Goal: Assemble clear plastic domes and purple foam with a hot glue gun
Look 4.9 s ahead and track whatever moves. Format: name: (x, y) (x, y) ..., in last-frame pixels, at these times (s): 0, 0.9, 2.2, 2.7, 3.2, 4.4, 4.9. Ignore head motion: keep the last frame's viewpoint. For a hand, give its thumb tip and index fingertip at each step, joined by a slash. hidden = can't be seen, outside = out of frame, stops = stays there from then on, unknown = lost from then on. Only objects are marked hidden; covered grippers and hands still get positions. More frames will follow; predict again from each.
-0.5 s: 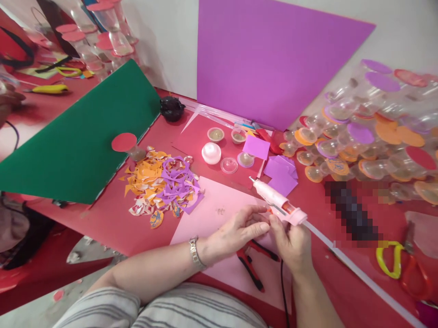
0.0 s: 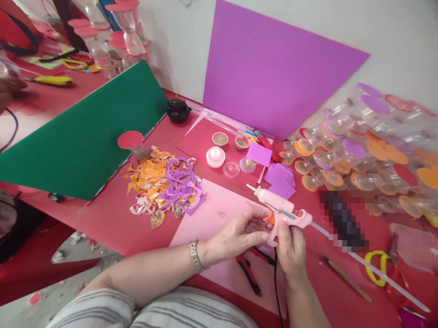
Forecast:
pink hot glue gun: (282, 210) (277, 219) (277, 219) (276, 217) (265, 225) (264, 228) (265, 231)
tan-handled craft knife: (346, 278) (346, 278) (341, 270) (352, 249) (295, 220) hidden (259, 198)
left hand: (273, 238)/(271, 220) (278, 258)/(273, 245) (274, 239)/(264, 241) (279, 244)/(260, 243) (280, 254)/(260, 251) (276, 275)/(262, 262) (275, 277)/(261, 261)
right hand: (280, 220)/(270, 225) (278, 233)/(269, 233) (342, 277)/(340, 272) (352, 255)/(342, 241) (298, 225)/(291, 217) unknown

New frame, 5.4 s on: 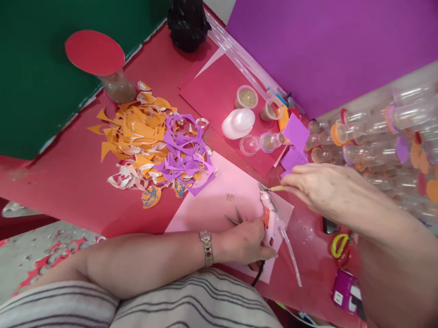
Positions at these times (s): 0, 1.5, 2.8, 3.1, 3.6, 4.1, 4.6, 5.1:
right hand: (281, 185)/(285, 193) (276, 187)/(285, 194) (293, 184)/(299, 194) (290, 185)/(296, 194) (289, 187)/(296, 198) (296, 195)/(288, 196) (295, 188)/(294, 195) (284, 183)/(291, 193)

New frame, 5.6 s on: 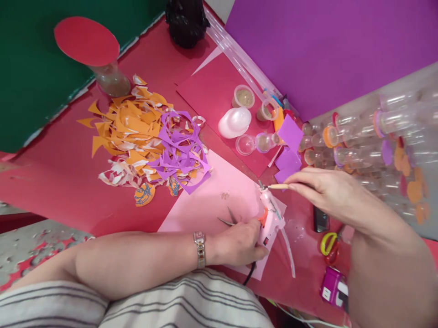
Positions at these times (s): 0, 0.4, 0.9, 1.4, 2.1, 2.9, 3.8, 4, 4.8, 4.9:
pink hot glue gun: (272, 214) (294, 219) (300, 233) (299, 235) (279, 225) (262, 215) (260, 212) stops
tan-handled craft knife: (285, 186) (324, 194) (381, 215) (384, 212) (334, 204) (280, 194) (280, 185) (282, 192) (282, 184) (285, 185)
left hand: (263, 254)/(259, 241) (271, 258)/(272, 244) (281, 266)/(281, 244) (275, 260)/(276, 246) (299, 269)/(271, 246) (292, 240)/(274, 244) (287, 239)/(273, 242) (288, 238)/(273, 240) (284, 236)/(272, 241) (284, 236)/(272, 240)
right hand: (288, 181)/(281, 187) (338, 192)/(316, 194) (422, 224)/(362, 211) (419, 215)/(363, 207) (352, 211)/(328, 203) (291, 202)/(280, 197) (290, 194)/(276, 185) (292, 196)/(279, 192) (291, 188)/(279, 184) (294, 189)/(282, 185)

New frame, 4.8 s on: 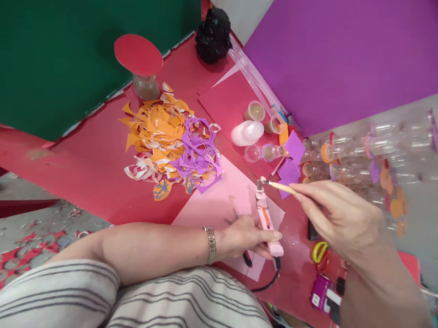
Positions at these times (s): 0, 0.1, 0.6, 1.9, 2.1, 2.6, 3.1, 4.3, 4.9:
pink hot glue gun: (264, 213) (264, 213) (264, 215) (272, 219) (272, 221) (273, 222) (277, 229) (281, 249) (281, 253)
tan-handled craft knife: (289, 190) (292, 191) (289, 196) (296, 201) (294, 203) (296, 197) (299, 198) (305, 196) (283, 199)
left hand: (286, 239)/(275, 242) (286, 238)/(275, 242) (290, 241)/(274, 242) (273, 255)/(266, 244) (272, 257)/(267, 247) (272, 260)/(266, 249) (269, 264)/(266, 254) (266, 281)/(266, 271) (269, 288)/(266, 279)
right hand: (297, 194)/(286, 190) (301, 194)/(289, 191) (298, 199)/(286, 197) (307, 202)/(291, 201) (303, 202)/(289, 202) (306, 197)/(291, 197) (310, 199)/(297, 201) (291, 206)/(290, 208) (281, 206)/(288, 213)

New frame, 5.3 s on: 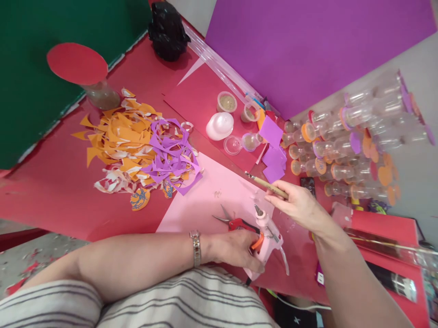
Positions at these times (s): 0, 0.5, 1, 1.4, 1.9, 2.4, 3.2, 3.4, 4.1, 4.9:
pink hot glue gun: (270, 235) (262, 226) (260, 229) (263, 224) stops
tan-handled craft knife: (268, 186) (275, 188) (277, 198) (277, 200) (278, 200) (278, 198) (270, 199) (270, 198) (277, 210) (275, 208)
left hand: (265, 277)/(263, 265) (271, 266)/(266, 253) (283, 265)/(266, 258) (279, 252)/(267, 254) (271, 264)/(267, 260) (237, 238)/(241, 233) (228, 231)/(230, 230) (221, 233)/(227, 232) (230, 234)/(234, 232) (245, 245)/(246, 240)
right hand: (264, 195)/(268, 199) (269, 195)/(275, 201) (272, 204)/(273, 209) (274, 203)/(268, 205) (278, 205)/(270, 203) (280, 203)/(272, 204) (273, 203)/(266, 202) (272, 203)/(265, 203) (280, 212)/(273, 209) (278, 209)/(270, 205)

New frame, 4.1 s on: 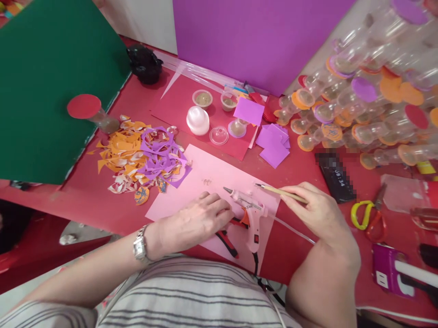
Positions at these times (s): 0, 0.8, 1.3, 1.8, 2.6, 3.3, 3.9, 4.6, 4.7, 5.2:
tan-handled craft knife: (281, 192) (278, 191) (278, 192) (278, 192) (276, 191) (274, 187) (280, 187) (273, 188) (274, 187) (274, 183)
left hand: (224, 221)/(231, 219) (242, 231)/(246, 228) (249, 235)/(253, 229) (252, 233)/(254, 229) (248, 227)/(249, 228) (250, 228)/(252, 227) (244, 229)/(248, 224) (149, 151)/(153, 155) (147, 148)/(150, 152) (214, 168)/(215, 173)
right hand: (282, 194)/(278, 193) (281, 191)/(274, 189) (280, 192)/(275, 193) (279, 193)/(276, 194) (276, 193)/(273, 192) (275, 189)/(274, 194) (278, 190)/(279, 191) (272, 190)/(272, 192) (273, 190)/(273, 192) (278, 188)/(273, 188)

